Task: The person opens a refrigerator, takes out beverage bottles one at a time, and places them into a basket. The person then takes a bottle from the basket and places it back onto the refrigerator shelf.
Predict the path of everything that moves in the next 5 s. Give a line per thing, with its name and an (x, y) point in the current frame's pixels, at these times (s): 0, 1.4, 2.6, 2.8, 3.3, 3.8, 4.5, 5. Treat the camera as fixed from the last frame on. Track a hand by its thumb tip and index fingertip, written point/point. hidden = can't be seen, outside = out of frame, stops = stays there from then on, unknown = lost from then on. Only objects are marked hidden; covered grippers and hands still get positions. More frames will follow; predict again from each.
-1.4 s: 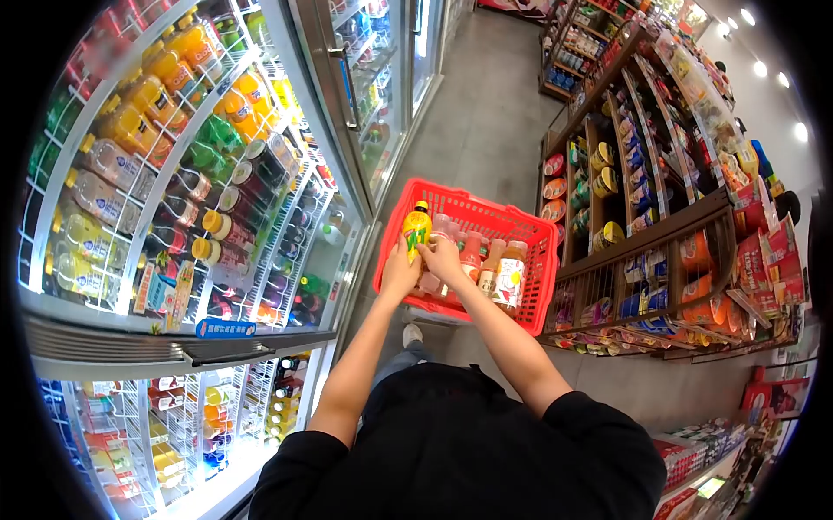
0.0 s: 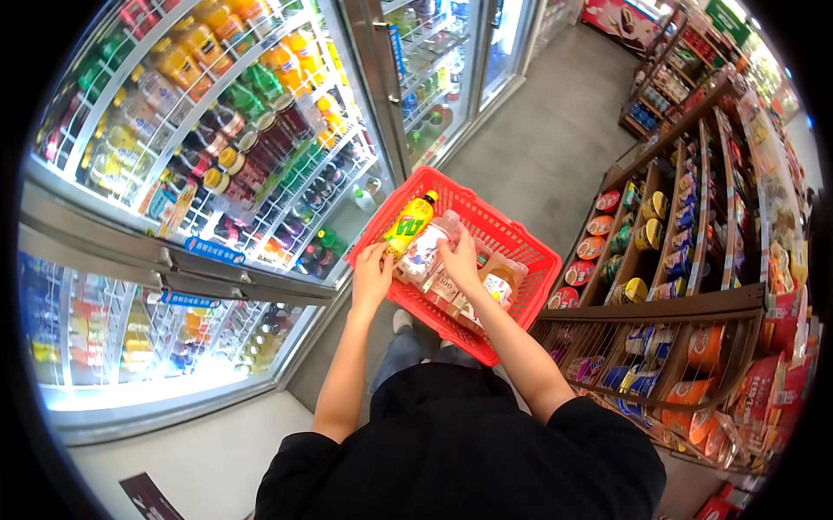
glass refrigerator door: (163, 335) (113, 319) (135, 358) (149, 381) (144, 440) (130, 406) (160, 487) (145, 503)
left hand: (390, 256)/(387, 245) (152, 280)/(174, 286) (194, 389)/(218, 406) (216, 442)/(233, 442) outside/(208, 513) (147, 449)/(157, 433) outside/(174, 514) (93, 448)/(98, 441)
right hand: (438, 242)/(460, 223) (178, 270)/(177, 277) (216, 362)/(213, 360) (220, 397)/(212, 388) (193, 412)/(187, 402) (161, 412)/(157, 403) (119, 438)/(120, 437) (79, 394)/(80, 392)

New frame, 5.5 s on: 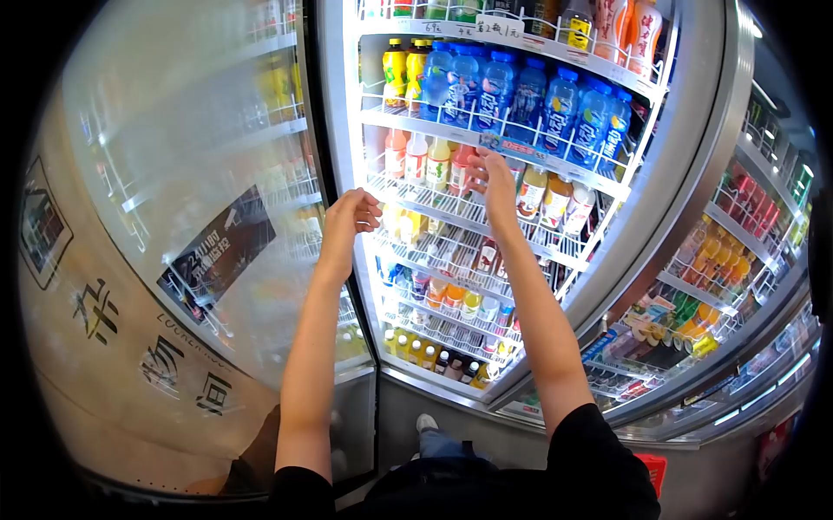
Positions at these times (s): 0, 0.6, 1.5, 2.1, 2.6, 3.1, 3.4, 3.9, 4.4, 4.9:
blue drink bottle with peach label: (461, 90) (461, 90) (459, 79) (460, 93) (515, 135) (582, 220) (600, 262) (641, 335) (626, 431) (630, 494)
left hand: (357, 191)/(373, 205) (424, 92)/(430, 89) (470, 93)/(446, 74) (477, 104)/(445, 79) (526, 153)/(506, 124) (585, 247)/(575, 207) (604, 286)/(591, 240) (639, 359)/(640, 311) (625, 444)/(629, 413) (628, 500)/(635, 481)
right hand: (491, 157)/(477, 152) (458, 87)/(471, 80) (475, 94)/(478, 79) (479, 116)/(483, 84) (504, 167)/(534, 132) (567, 253)/(603, 217) (590, 294)/(617, 255) (629, 365)/(653, 330) (615, 449)/(640, 432) (620, 503)/(638, 497)

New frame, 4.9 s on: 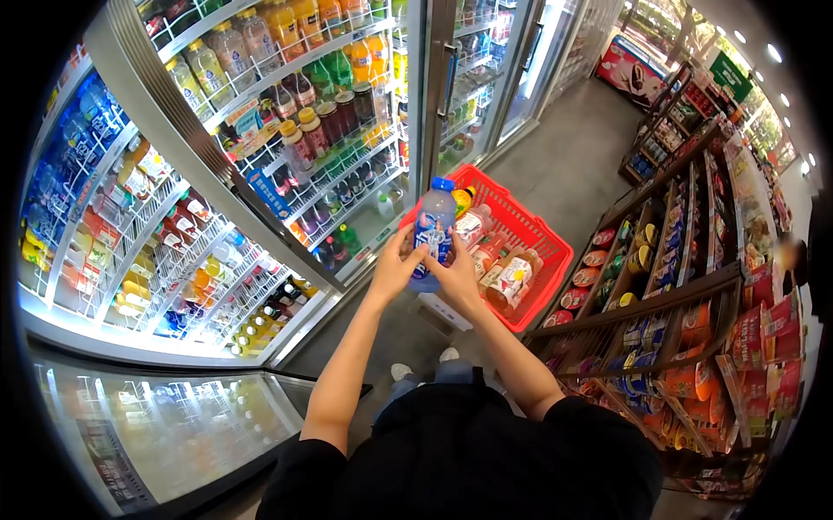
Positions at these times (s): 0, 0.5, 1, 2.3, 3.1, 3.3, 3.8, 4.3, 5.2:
glass refrigerator door: (156, 429) (156, 429) (156, 429) (156, 429) (118, 274) (117, 267) (149, 329) (152, 415) (128, 442)
blue drink bottle with peach label: (433, 234) (495, 239) (489, 248) stops
left hand: (424, 246)/(413, 225) (494, 243)/(489, 230) (484, 246)/(477, 239) (261, 207)/(260, 198) (208, 197)/(227, 214) (213, 205)/(235, 218) (235, 304)/(255, 308) (219, 353)/(225, 347) (119, 403)/(125, 391)
right hand: (424, 255)/(445, 227) (490, 249)/(509, 240) (485, 250)/(495, 263) (343, 182)/(334, 182) (296, 235)/(287, 240) (293, 240)/(284, 244) (273, 270)/(260, 270) (229, 313)/(216, 311) (119, 293)/(115, 295)

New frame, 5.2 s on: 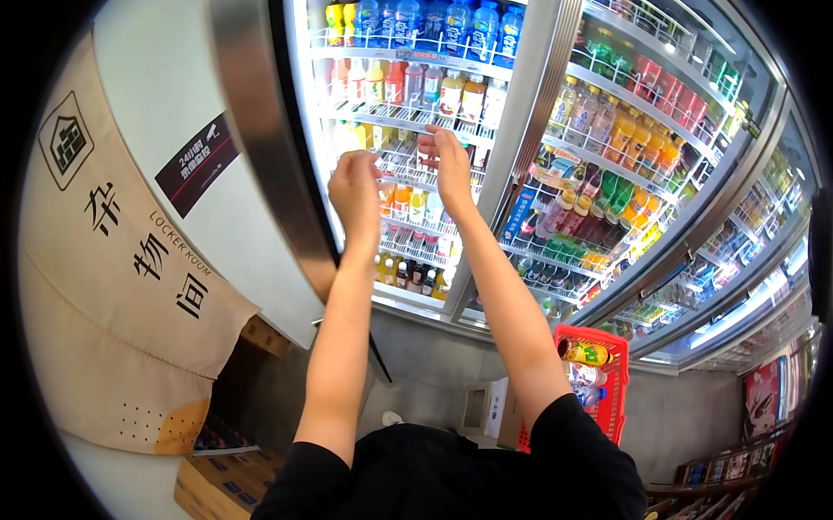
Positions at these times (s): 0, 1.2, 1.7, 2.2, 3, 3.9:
glass refrigerator door: (280, 169) (170, 169) stops
left hand: (365, 156)/(377, 160) (384, 46)/(384, 50) (376, 33)/(380, 29) (405, 26)/(392, 20) (407, 26)/(388, 13) (420, 43)/(403, 26)
right hand: (441, 135)/(427, 129) (445, 53)/(439, 50) (427, 35)/(426, 31) (414, 23)/(419, 18) (413, 27)/(415, 10) (424, 46)/(431, 22)

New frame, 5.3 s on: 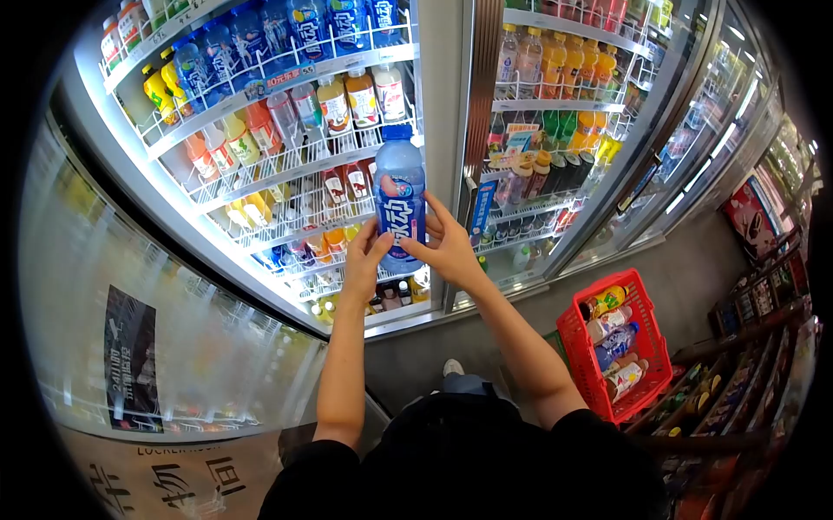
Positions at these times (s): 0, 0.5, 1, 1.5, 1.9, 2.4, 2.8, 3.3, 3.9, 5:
glass refrigerator door: (150, 331) (150, 331) (150, 331) (150, 331) (150, 331) (150, 331) (150, 331) (150, 331) (325, 161) (341, 267)
blue drink bottle with peach label: (400, 203) (466, 281) (583, 321) (641, 361) stops
left hand: (388, 235)/(388, 215) (449, 309)/(446, 284) (575, 336)/(576, 322) (640, 363)/(632, 351) (640, 361)/(633, 354) (635, 364)/(633, 352) (625, 346)/(625, 337) (490, 252)/(485, 243) (450, 181)/(449, 208) (460, 285)/(465, 310)
right hand: (405, 245)/(425, 191) (459, 305)/(479, 274) (583, 334)/(593, 320) (643, 366)/(642, 367) (644, 368)/(649, 368) (636, 373)/(649, 367) (636, 369)/(644, 355) (562, 283)/(558, 268) (504, 242)/(495, 234) (544, 279)/(526, 271)

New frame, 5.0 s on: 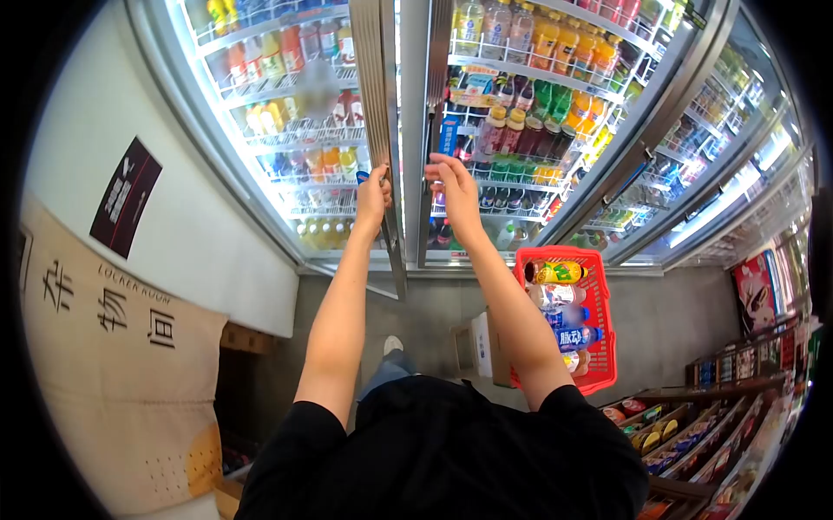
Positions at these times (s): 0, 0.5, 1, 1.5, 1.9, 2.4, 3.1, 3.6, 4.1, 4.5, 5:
glass refrigerator door: (297, 130) (266, 192) (244, 143) (202, 197) (125, 183) stops
left hand: (380, 164)/(380, 188) (328, 238)/(335, 243) (351, 116)/(363, 135) (262, 173)/(287, 194) (264, 97)/(284, 119) (290, 11)/(300, 16) outside outside outside outside outside
right hand: (442, 164)/(431, 158) (414, 185)/(400, 177) (395, 116)/(382, 112) (369, 103)/(356, 99) (360, 64)/(350, 62) outside outside outside outside outside outside

